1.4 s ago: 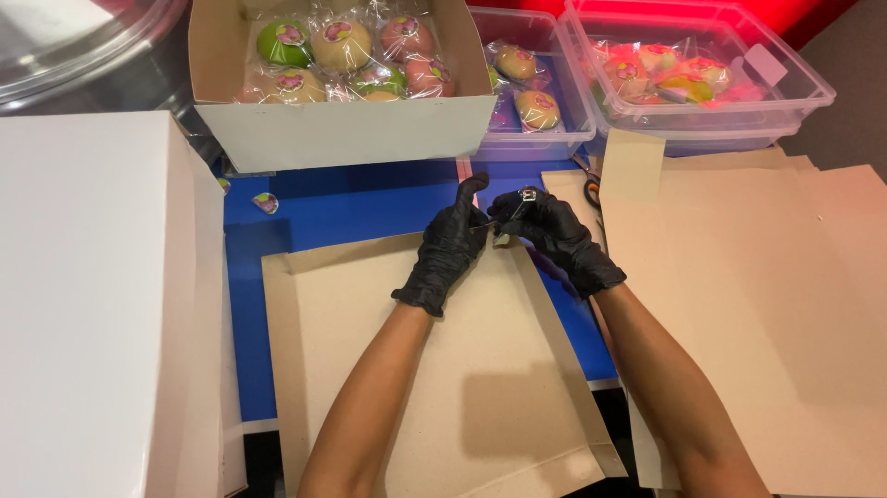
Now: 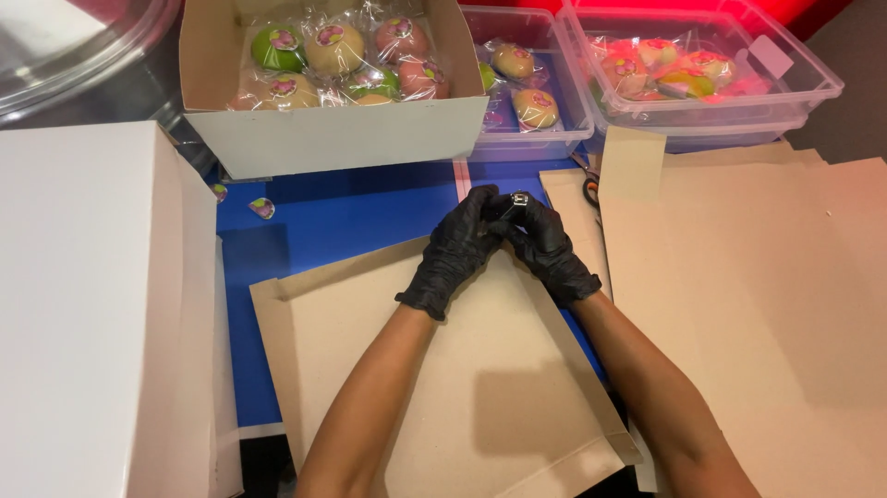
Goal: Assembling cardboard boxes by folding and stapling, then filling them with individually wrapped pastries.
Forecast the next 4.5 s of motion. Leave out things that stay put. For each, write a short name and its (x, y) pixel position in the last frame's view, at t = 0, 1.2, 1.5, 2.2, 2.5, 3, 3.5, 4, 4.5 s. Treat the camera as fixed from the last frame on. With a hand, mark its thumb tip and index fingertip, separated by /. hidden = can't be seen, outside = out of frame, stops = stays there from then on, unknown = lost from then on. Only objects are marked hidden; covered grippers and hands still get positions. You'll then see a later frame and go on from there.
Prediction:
shallow brown cardboard box lid: (438, 382) (422, 370) (404, 366) (450, 385) (427, 378) (432, 366) (465, 346) (460, 375) (483, 327)
small metal stapler: (510, 212) (651, 170) (578, 263) (492, 215) (518, 204) (507, 202) (525, 174) (489, 209) (539, 126)
left hand: (507, 231)/(499, 189) (433, 201)/(438, 177) (409, 197)/(413, 183) (457, 243)/(455, 209) (440, 218)/(439, 190) (433, 185)/(434, 174) (458, 174)/(449, 165) (382, 225)/(386, 200) (339, 173)/(351, 149)
right hand: (488, 221)/(492, 216) (628, 165)/(619, 152) (557, 299)/(575, 293) (495, 227)/(502, 209) (486, 232)/(495, 210) (485, 236)/(490, 205) (501, 206)/(507, 178) (475, 237)/(478, 216) (511, 168)/(544, 135)

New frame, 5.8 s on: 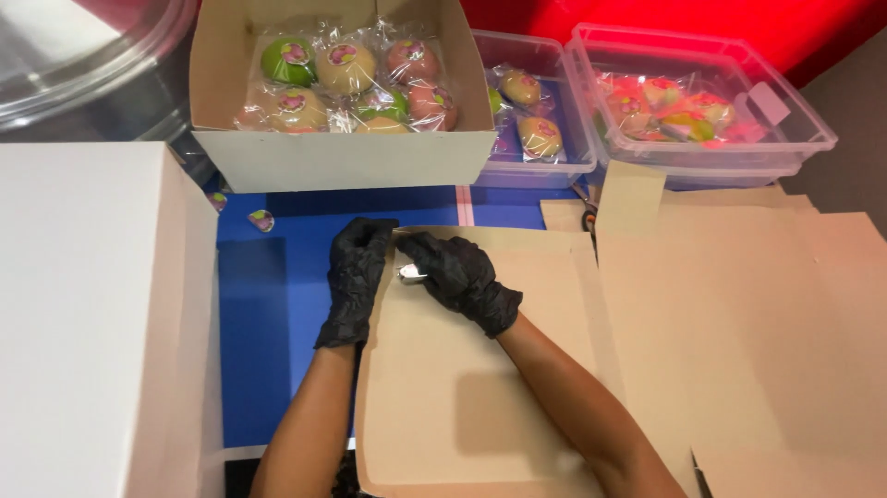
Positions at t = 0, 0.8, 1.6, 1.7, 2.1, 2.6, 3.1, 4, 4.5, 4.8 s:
shallow brown cardboard box lid: (485, 360) (485, 363) (481, 362) (482, 362) (480, 362) (477, 362) (477, 367) (477, 368) (475, 373) (479, 378)
small metal stapler: (414, 273) (462, 234) (418, 221) (416, 220) (405, 226) (405, 225) (403, 229) (401, 229) (538, 190) (619, 226)
left hand: (389, 216)/(388, 216) (382, 222)/(379, 222) (386, 231)/(369, 225) (387, 232)/(368, 222) (389, 222)/(357, 198) (385, 237)/(389, 207) (403, 244)/(399, 210) (373, 229)/(372, 212) (392, 230)/(390, 220) (383, 254)/(380, 237)
right hand: (425, 279)/(404, 249) (467, 213)/(449, 215) (377, 234)/(390, 229) (378, 233)/(390, 232) (372, 234)/(383, 233) (388, 237)/(392, 240) (390, 240)/(387, 239) (367, 241)/(382, 240) (517, 177)/(520, 177) (608, 207)/(597, 219)

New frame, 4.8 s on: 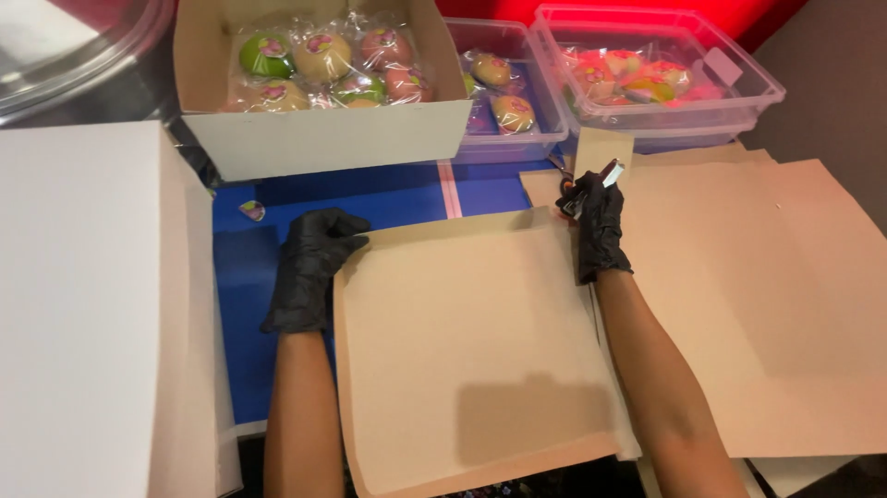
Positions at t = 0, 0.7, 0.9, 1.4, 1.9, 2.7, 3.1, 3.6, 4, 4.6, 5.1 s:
shallow brown cardboard box lid: (474, 346) (447, 371) (451, 375) (451, 384) (444, 383) (436, 363) stops
small metal stapler: (592, 190) (543, 206) (547, 207) (507, 232) (508, 233) (525, 211) (518, 215) (506, 226) (568, 199) (544, 202) (537, 215)
left hand: (371, 237)/(367, 220) (500, 223)/(499, 219) (491, 229)/(494, 213) (488, 223)/(488, 211) (481, 233)/(489, 214) (493, 219)/(511, 195) (494, 227)/(482, 209) (493, 242)/(484, 228) (491, 232)/(484, 228) stops
right hand: (579, 173)/(571, 186) (522, 229)/(529, 209) (516, 233)/(525, 214) (486, 240)/(492, 221) (492, 242)/(499, 227) (501, 226)/(514, 202) (495, 219)/(511, 209) (497, 237)/(501, 210) (551, 187)/(535, 188) (533, 201)/(528, 194) (502, 229)/(509, 220)

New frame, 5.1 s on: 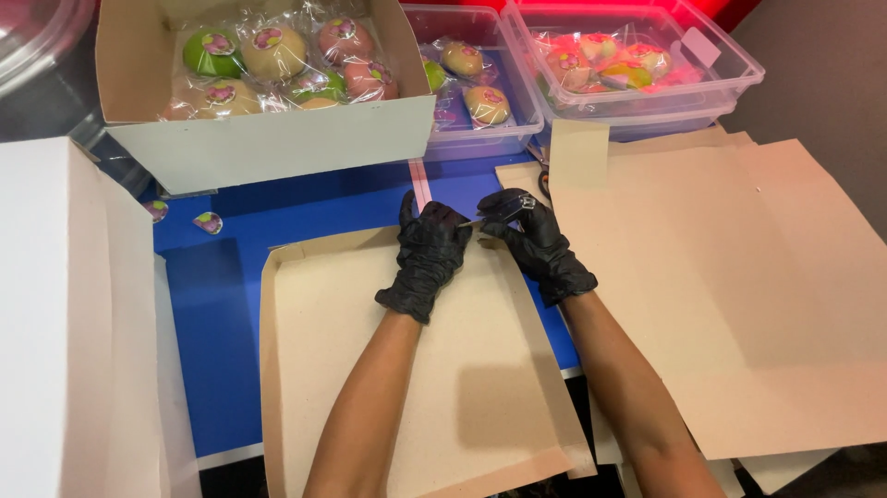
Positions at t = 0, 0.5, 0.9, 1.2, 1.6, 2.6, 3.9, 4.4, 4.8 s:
shallow brown cardboard box lid: (413, 365) (413, 368) (413, 368) (413, 368) (417, 365) (507, 328) (434, 356) (431, 356) (435, 374)
small metal stapler: (516, 212) (512, 211) (511, 209) (510, 209) (508, 210) (605, 166) (528, 199) (530, 195) (513, 210)
left hand: (470, 231)/(458, 228) (473, 233)/(462, 228) (471, 233)/(463, 230) (472, 236)/(464, 229) (502, 254)/(477, 224) (402, 178)/(413, 159) (471, 186)/(471, 170) (459, 188)/(474, 178) (472, 199)/(468, 186)
right hand: (479, 227)/(486, 218) (478, 228)/(486, 223) (481, 226)/(491, 223) (481, 225)/(492, 222) (474, 225)/(481, 223) (605, 148)/(589, 156) (500, 230)/(509, 211) (498, 229)/(507, 212) (486, 242)/(497, 223)

